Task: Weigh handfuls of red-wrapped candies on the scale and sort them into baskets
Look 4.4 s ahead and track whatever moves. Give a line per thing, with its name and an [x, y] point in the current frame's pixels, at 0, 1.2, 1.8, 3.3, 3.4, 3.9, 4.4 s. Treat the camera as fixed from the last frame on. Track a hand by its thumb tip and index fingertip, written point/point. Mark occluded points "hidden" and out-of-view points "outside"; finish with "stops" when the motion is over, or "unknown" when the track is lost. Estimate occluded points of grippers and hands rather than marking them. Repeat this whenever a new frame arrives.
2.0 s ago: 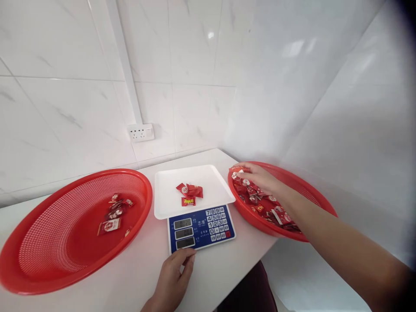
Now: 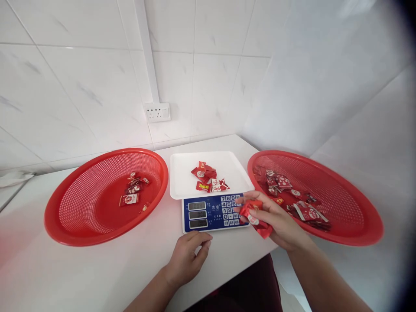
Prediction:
red plastic basket: [109, 195] [109, 195] [109, 195] [109, 195] [109, 195] [101, 200] hidden
small red candy packet: [247, 212] [231, 205] [224, 256] [219, 257] [221, 249] [227, 251] [228, 250]
left hand: [206, 244]/[212, 241] [208, 246]/[215, 244] [227, 272]/[222, 265] [202, 238]/[203, 233] [183, 221]/[183, 213] [151, 209]/[145, 200] [114, 203]/[103, 187]
right hand: [246, 205]/[242, 195] [224, 208]/[212, 203] [219, 245]/[211, 232] [215, 262]/[217, 272] [216, 255]/[216, 264] [222, 255]/[219, 262] [224, 253]/[219, 258]

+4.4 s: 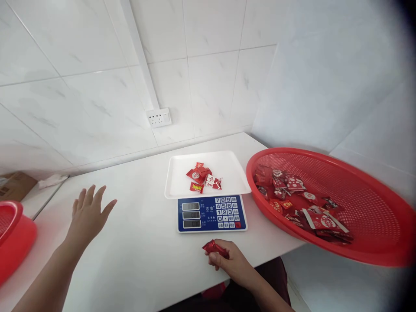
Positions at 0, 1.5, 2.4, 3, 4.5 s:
red plastic basket: hidden [56, 234] [117, 196] stops
red and white candy packet: [214, 183] [214, 183] [214, 183] [214, 183] [153, 154]
handful of red candies: [198, 176] [198, 176] [200, 177] [196, 179] [142, 156]
left hand: [116, 199]/[109, 185] [133, 213]/[125, 198] [190, 188]/[195, 176] [173, 160]/[178, 155] [148, 158]/[144, 162]

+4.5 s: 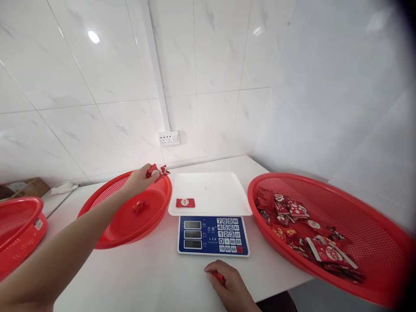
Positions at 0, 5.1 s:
red and white candy packet: [162, 171] [144, 196]
handful of red candies: [153, 172] [132, 199]
right hand: [208, 271]/[203, 274] [271, 190]/[264, 186]

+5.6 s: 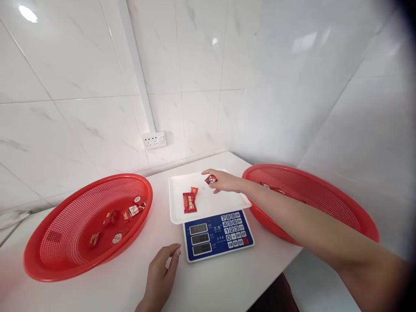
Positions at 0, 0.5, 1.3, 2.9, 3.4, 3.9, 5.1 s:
dark red candy packet: [211, 179] [199, 187] stops
small orange-red candy: hidden hidden hidden hidden [281, 218] [289, 176] [210, 189]
red candy packet with white patch: hidden hidden hidden hidden hidden [273, 184] [212, 202]
right hand: [209, 189]/[200, 176] [206, 193]/[198, 184] [213, 197]/[203, 179] [305, 236]/[282, 211] [288, 225]/[271, 214] [278, 181]/[276, 180] [214, 187]/[210, 185]

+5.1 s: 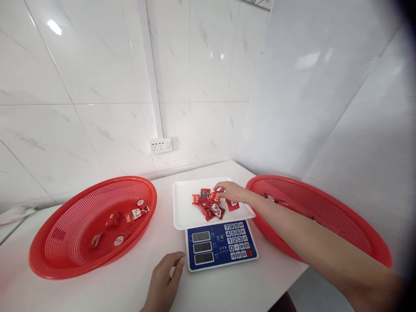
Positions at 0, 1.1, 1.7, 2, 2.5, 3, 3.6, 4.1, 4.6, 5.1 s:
small orange-red candy: [215, 196] [214, 197] [226, 206] stops
dark red packet with white label: [233, 204] [237, 214] [238, 211] [251, 214] [244, 255] [199, 280] [207, 294] [199, 295] [198, 294] [198, 280]
left hand: [183, 261]/[186, 259] [183, 262]/[187, 260] [183, 262]/[187, 259] [184, 261]/[187, 259] [189, 270]/[193, 265] [208, 290]/[211, 296] [212, 302]/outside unknown
right hand: [218, 195]/[214, 192] [223, 206]/[211, 203] [221, 194]/[216, 193] [227, 204]/[224, 197] [220, 223]/[215, 216] [197, 281]/[189, 271] [200, 285]/[211, 295] [202, 278]/[218, 294] stops

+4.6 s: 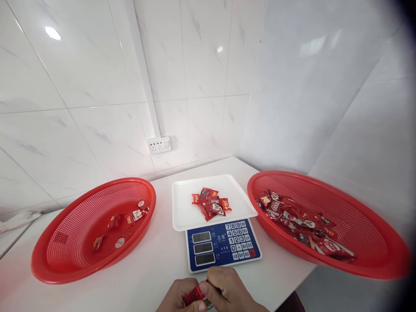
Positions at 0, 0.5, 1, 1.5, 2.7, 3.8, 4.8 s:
dark red packet with white label: [197, 296] [197, 282] [192, 281] [189, 281] [223, 302] [248, 297] [256, 277]
left hand: [206, 301]/[204, 310] [195, 279]/[200, 294] [193, 279]/[198, 288] [197, 288]/[200, 298] outside [245, 307]/outside [218, 232]/[215, 218]
right hand: [201, 281]/[218, 296] [202, 282]/[215, 296] [196, 288]/[212, 297] [199, 288]/[209, 298] [217, 285]/[222, 308] [241, 292]/outside [255, 264]/[256, 286]

